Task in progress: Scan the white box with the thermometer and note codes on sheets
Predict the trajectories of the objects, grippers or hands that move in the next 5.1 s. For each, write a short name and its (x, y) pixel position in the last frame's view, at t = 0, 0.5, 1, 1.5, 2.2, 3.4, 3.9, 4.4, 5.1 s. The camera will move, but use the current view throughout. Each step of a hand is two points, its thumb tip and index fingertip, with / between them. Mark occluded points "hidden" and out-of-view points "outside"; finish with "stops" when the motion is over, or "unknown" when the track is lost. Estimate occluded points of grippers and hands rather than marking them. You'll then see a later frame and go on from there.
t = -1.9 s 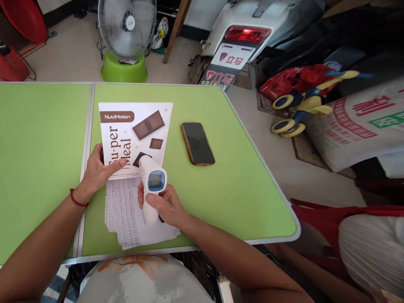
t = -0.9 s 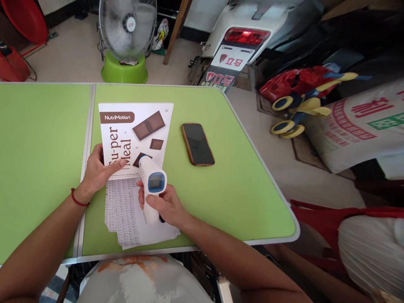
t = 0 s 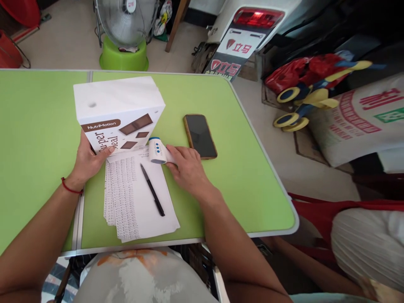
black pen: (152, 190) (153, 190) (174, 197) (177, 193) (170, 194) stops
right hand: (170, 161)/(165, 147) (146, 181)/(146, 175) (155, 183)/(149, 169) (145, 185)/(145, 183) (145, 186)/(141, 189) stops

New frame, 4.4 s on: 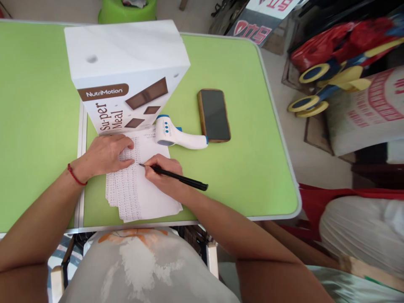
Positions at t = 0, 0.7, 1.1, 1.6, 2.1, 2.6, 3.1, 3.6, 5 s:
white NutriMotion box: (126, 77) (126, 77) (126, 77) (126, 77) (126, 77) (126, 77) (126, 77) (121, 83) (140, 106)
white and blue infrared thermometer: (177, 136) (177, 136) (177, 136) (177, 136) (177, 136) (177, 136) (177, 136) (168, 134) (159, 165)
black pen: (174, 176) (175, 176) (177, 175) (177, 175) (175, 176) (180, 176) (155, 173) stops
left hand: (130, 158)/(129, 149) (130, 158)/(129, 149) (131, 158)/(129, 149) (130, 158)/(128, 149) (130, 159)/(129, 149) (130, 159)/(128, 149) (114, 136)/(107, 143) (120, 127)/(101, 104) (130, 129)/(117, 118)
right hand: (149, 168)/(146, 171) (149, 168)/(147, 171) (150, 166)/(149, 171) (150, 167)/(148, 170) (150, 167)/(149, 171) (153, 164)/(149, 167) (159, 157)/(143, 155) (174, 146)/(171, 128) (146, 180)/(142, 176)

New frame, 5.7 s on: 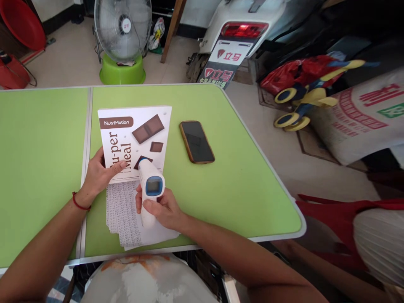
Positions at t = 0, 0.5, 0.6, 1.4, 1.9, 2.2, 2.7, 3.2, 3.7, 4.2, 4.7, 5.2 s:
white NutriMotion box: (133, 143) (133, 142) (133, 143) (116, 128) (121, 124) stops
white and blue infrared thermometer: (150, 190) (150, 190) (151, 191) (163, 161) (162, 163) stops
black pen: (154, 196) (154, 196) (154, 196) (154, 196) (154, 196) (156, 195) (187, 194) (177, 190) (173, 202) stops
left hand: (129, 161)/(119, 152) (129, 165)/(116, 150) (128, 164)/(115, 151) (115, 158)/(99, 139) (108, 154)/(85, 139) (132, 181)/(128, 181) (132, 183)/(130, 174) stops
right hand: (142, 201)/(140, 201) (142, 201)/(141, 199) (143, 202)/(141, 200) (164, 170)/(164, 155) (166, 173)/(161, 166) (149, 190)/(146, 186) (156, 189)/(148, 186) (148, 192)/(145, 189) (145, 196)/(147, 199) stops

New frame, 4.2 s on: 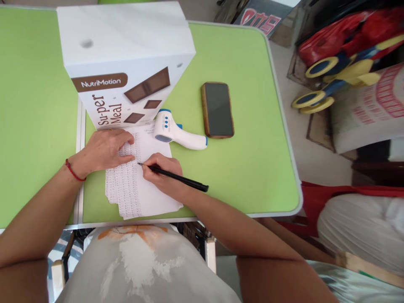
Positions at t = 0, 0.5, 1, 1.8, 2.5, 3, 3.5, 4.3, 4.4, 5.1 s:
white NutriMotion box: (124, 66) (124, 66) (124, 66) (124, 66) (124, 66) (124, 66) (124, 66) (124, 66) (124, 66) (106, 74)
white and blue infrared thermometer: (176, 133) (176, 133) (176, 133) (176, 133) (176, 133) (176, 133) (176, 133) (176, 133) (176, 133) (179, 152)
black pen: (174, 176) (175, 176) (174, 175) (175, 175) (177, 174) (178, 174) (185, 177) (158, 170) stops
left hand: (131, 155)/(129, 144) (130, 155)/(128, 144) (130, 154)/(128, 144) (130, 154)/(128, 144) (130, 154)/(128, 144) (130, 154)/(128, 144) (130, 155)/(128, 145) (102, 116)/(62, 101) (110, 116)/(66, 80) (100, 115)/(88, 97)
right hand: (146, 167)/(147, 172) (148, 167)/(148, 172) (147, 167)/(148, 172) (148, 167)/(149, 172) (149, 166)/(150, 170) (149, 166)/(151, 170) (156, 157)/(152, 160) (155, 156)/(142, 153) (163, 151)/(147, 149) (153, 172)/(153, 156)

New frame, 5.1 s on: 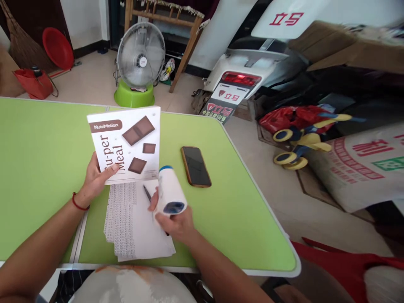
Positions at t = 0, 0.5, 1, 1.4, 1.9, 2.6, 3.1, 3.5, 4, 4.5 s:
white NutriMotion box: (126, 144) (138, 156) (138, 155) (138, 155) (138, 155) (138, 154) (131, 144) (135, 146) stops
white and blue infrared thermometer: (169, 195) (154, 197) (151, 197) (151, 196) (151, 196) (153, 198) (169, 179) (165, 179) (169, 182) (169, 182)
black pen: (150, 197) (150, 197) (150, 197) (150, 197) (150, 197) (150, 197) (150, 197) (150, 197) (154, 202) (167, 206)
left hand: (119, 165)/(111, 152) (128, 172)/(118, 158) (130, 174)/(121, 159) (130, 174)/(122, 159) (130, 174)/(121, 158) (129, 173)/(119, 158) (125, 171)/(115, 151) (127, 172)/(121, 154) (131, 186)/(134, 187) (132, 197)/(130, 191)
right hand: (152, 210)/(152, 197) (146, 207)/(146, 203) (142, 205)/(141, 204) (142, 205)/(142, 205) (142, 205)/(142, 205) (145, 207)/(144, 202) (172, 187)/(170, 171) (167, 187)/(164, 172) (155, 202)/(150, 196) (154, 198)/(143, 199)

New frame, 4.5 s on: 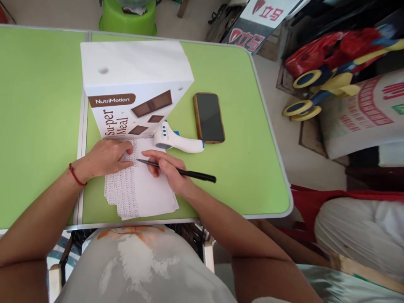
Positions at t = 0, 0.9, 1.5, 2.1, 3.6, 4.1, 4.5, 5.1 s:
black pen: (177, 170) (171, 181) (170, 182) (170, 182) (172, 181) (173, 181) (174, 182) (161, 176)
right hand: (157, 161)/(144, 163) (144, 172)/(150, 178) (144, 172)/(149, 177) (144, 172)/(150, 178) (146, 171)/(151, 177) (147, 171)/(152, 176) (147, 171)/(153, 177) (154, 161)/(142, 159)

